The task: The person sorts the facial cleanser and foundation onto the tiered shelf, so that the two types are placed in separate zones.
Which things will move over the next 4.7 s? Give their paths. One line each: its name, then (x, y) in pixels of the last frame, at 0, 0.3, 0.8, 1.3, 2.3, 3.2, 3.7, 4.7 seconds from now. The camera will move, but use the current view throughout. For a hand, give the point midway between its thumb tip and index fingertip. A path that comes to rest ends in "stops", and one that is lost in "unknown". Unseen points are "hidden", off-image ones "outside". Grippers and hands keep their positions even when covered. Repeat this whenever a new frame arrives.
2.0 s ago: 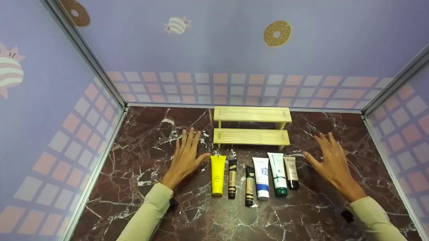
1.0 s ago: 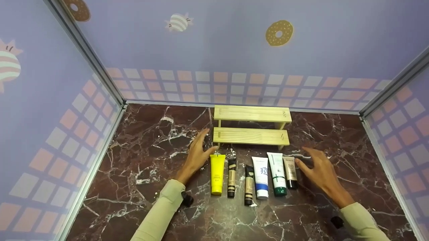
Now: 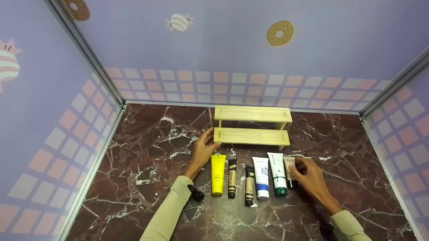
beige BB cream tube: (290, 172) (290, 172) (290, 171) (290, 171) (291, 170) (299, 157) (302, 149) (294, 134)
right hand: (290, 160) (290, 161) (290, 162) (289, 163) (288, 163) (298, 152) (302, 144) (293, 130)

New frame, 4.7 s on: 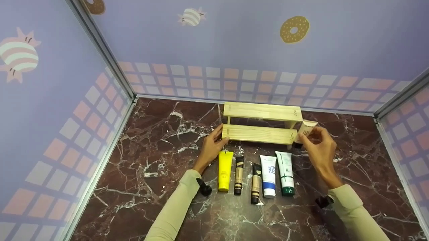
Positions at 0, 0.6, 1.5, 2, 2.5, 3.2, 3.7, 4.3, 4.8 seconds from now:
beige BB cream tube: (304, 134) (290, 123) (280, 116) (272, 113) (264, 109) (256, 105) (252, 102) (246, 100) (242, 99)
right hand: (303, 130) (289, 119) (277, 111) (271, 109) (262, 106) (254, 101) (251, 97) (244, 95) (241, 95)

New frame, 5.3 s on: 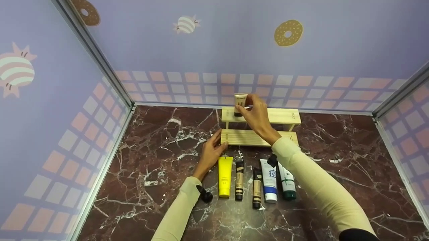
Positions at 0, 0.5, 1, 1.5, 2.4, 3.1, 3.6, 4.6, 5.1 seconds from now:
right hand: (237, 101) (238, 101) (248, 111) (253, 122) (253, 138) (246, 152) (242, 161) (236, 164) (235, 166)

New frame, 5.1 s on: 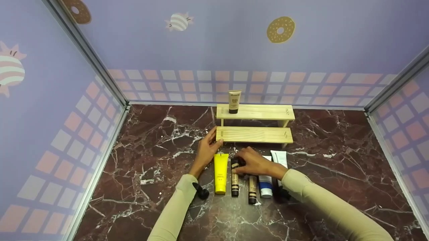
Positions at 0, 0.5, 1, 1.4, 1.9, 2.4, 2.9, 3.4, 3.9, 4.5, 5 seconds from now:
black and gold foundation tube: (235, 177) (236, 177) (238, 167) (240, 162) (243, 155) (244, 152) (251, 142) (257, 131) (261, 120) (260, 109) (259, 105)
right hand: (230, 162) (233, 163) (235, 153) (238, 149) (240, 147) (241, 145) (247, 136) (255, 124) (259, 114) (258, 103) (257, 98)

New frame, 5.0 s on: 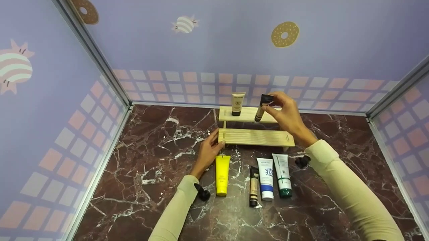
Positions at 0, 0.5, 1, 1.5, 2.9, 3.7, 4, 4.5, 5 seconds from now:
black and gold foundation tube: (262, 108) (258, 107) (257, 104) stops
right hand: (261, 101) (257, 99) (256, 96) (253, 95) (263, 124) (258, 150) (254, 156) (248, 164) (248, 169)

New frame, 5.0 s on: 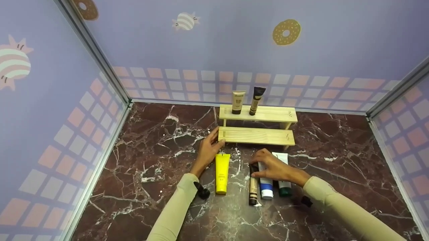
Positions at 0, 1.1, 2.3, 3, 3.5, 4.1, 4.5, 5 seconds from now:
black and gold foundation tube: (253, 185) (253, 185) (252, 182) (250, 174) (253, 167) (255, 159) (255, 159) (255, 156)
right hand: (247, 167) (248, 168) (250, 167) (252, 158) (254, 154) stops

